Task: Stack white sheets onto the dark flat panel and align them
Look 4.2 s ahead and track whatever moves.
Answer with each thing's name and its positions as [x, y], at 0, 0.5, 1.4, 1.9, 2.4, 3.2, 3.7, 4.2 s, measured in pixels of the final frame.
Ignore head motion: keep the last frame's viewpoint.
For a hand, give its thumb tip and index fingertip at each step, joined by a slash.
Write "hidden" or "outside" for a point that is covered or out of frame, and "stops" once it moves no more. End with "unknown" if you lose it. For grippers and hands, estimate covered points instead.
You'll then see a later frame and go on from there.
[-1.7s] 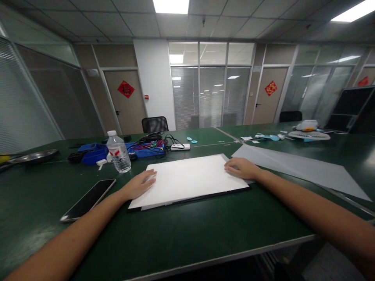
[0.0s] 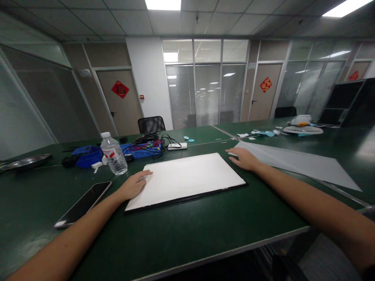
translucent white sheet: [287, 161] [287, 160] [231, 162] [224, 165] [213, 167] [199, 174] [189, 178] [184, 178]
right hand: [230, 160]/[225, 152] [242, 157]/[244, 155] [219, 169]/[212, 157] [224, 162]/[223, 163] [225, 162]/[224, 161] [224, 164]/[221, 163] [222, 168]/[218, 167] [223, 167]/[221, 167]

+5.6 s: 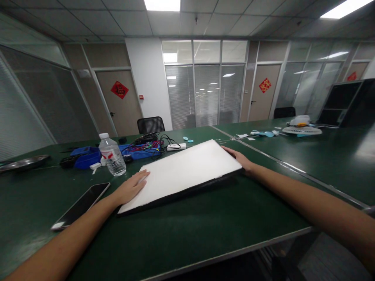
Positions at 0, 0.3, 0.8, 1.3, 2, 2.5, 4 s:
dark flat panel: [183, 175] [185, 174] [193, 163] [183, 165] [250, 156] [257, 149] [185, 180]
translucent white sheet: [183, 171] [185, 171] [193, 160] hidden hidden hidden [278, 156]
left hand: [147, 181]/[149, 173] [144, 178]/[148, 172] [146, 177]/[152, 171] [148, 173]/[149, 176] [153, 180]/[152, 171] [154, 180]/[152, 172] [153, 183]/[153, 173]
right hand: [224, 163]/[221, 147] [225, 160]/[223, 155] [237, 147]/[234, 144] [219, 156]/[217, 153] [291, 159]/[288, 149] [291, 153]/[293, 147] [213, 170]/[211, 169]

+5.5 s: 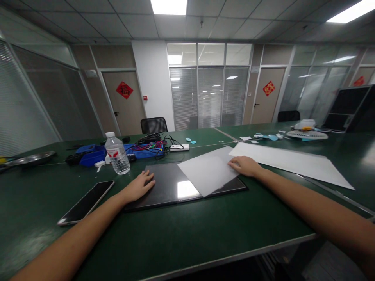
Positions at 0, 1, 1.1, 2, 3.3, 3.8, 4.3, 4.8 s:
translucent white sheet: [212, 169] [194, 179] [192, 179] [187, 181] [182, 181] stops
translucent white sheet: hidden hidden hidden hidden [277, 161] [242, 164] [230, 167] [211, 174]
left hand: [156, 182]/[154, 175] [152, 184]/[154, 173] [151, 183]/[155, 176] [146, 182]/[154, 174] [155, 180]/[153, 172] stops
right hand: [229, 164]/[228, 165] [224, 171]/[222, 173] [223, 172]/[220, 173] [226, 167]/[225, 165] [239, 160]/[241, 159] [225, 170]/[225, 171] [233, 161]/[234, 163] [223, 167]/[218, 164]

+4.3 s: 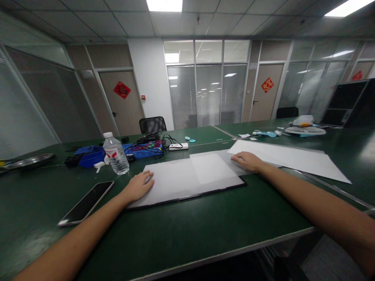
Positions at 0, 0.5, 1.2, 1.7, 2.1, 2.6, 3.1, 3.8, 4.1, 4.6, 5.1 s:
translucent white sheet: [229, 164] [210, 172] [195, 177] [188, 178] [186, 177] [185, 177] [185, 177] [185, 177] [185, 177] hidden hidden
translucent white sheet: hidden hidden hidden hidden [283, 156] [283, 157] [277, 157] [226, 168] [225, 169] [209, 174] [193, 177]
left hand: [154, 180]/[153, 174] [154, 180]/[153, 174] [156, 181]/[154, 173] [144, 182]/[151, 173] [147, 179]/[151, 173] [146, 181]/[152, 174] [152, 179]/[152, 174] stops
right hand: [232, 158]/[232, 160] [221, 164]/[217, 162] [221, 166]/[217, 165] [223, 168]/[220, 168] [226, 164]/[219, 161] [245, 156]/[247, 153] [243, 151]/[244, 152] [221, 165]/[218, 163] [229, 159]/[229, 160] [225, 161]/[224, 162] [219, 169]/[215, 168]

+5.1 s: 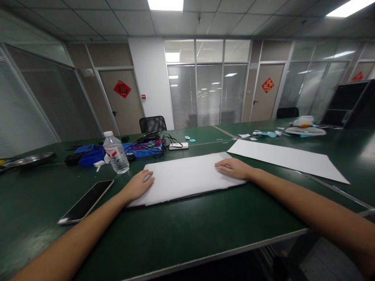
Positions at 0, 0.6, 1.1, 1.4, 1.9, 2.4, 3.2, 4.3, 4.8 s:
translucent white sheet: [193, 176] [186, 176] [185, 176] [185, 176] [185, 176] [185, 176] hidden hidden hidden
opaque white sheet: [283, 158] [283, 158] [283, 158] [282, 158] [244, 156] [228, 165] [200, 174] [186, 177] [184, 176]
right hand: [219, 169]/[215, 168] [223, 168]/[219, 167] [239, 156]/[237, 150] [244, 157]/[244, 156] [229, 154]/[231, 154] [227, 158]/[228, 157] [221, 164]/[218, 158] [223, 164]/[221, 163] [223, 166]/[220, 164]

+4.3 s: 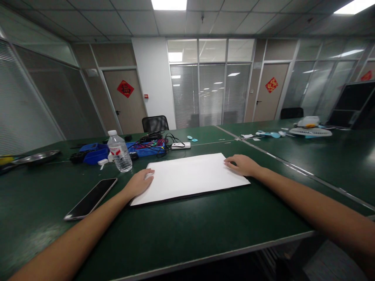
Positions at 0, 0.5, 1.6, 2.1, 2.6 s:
dark flat panel: [189, 178] [189, 178] [190, 170] [191, 165] [192, 154]
opaque white sheet: [190, 176] [188, 175] [189, 166] [190, 160] hidden
left hand: [153, 176]/[154, 172] [153, 177]/[154, 173] [155, 176]/[156, 171] [146, 170]/[151, 167] [149, 165]/[147, 173]
right hand: [226, 164]/[224, 163] [226, 166]/[223, 164] [229, 160]/[226, 148] [233, 154]/[231, 151] [236, 147]/[241, 140]

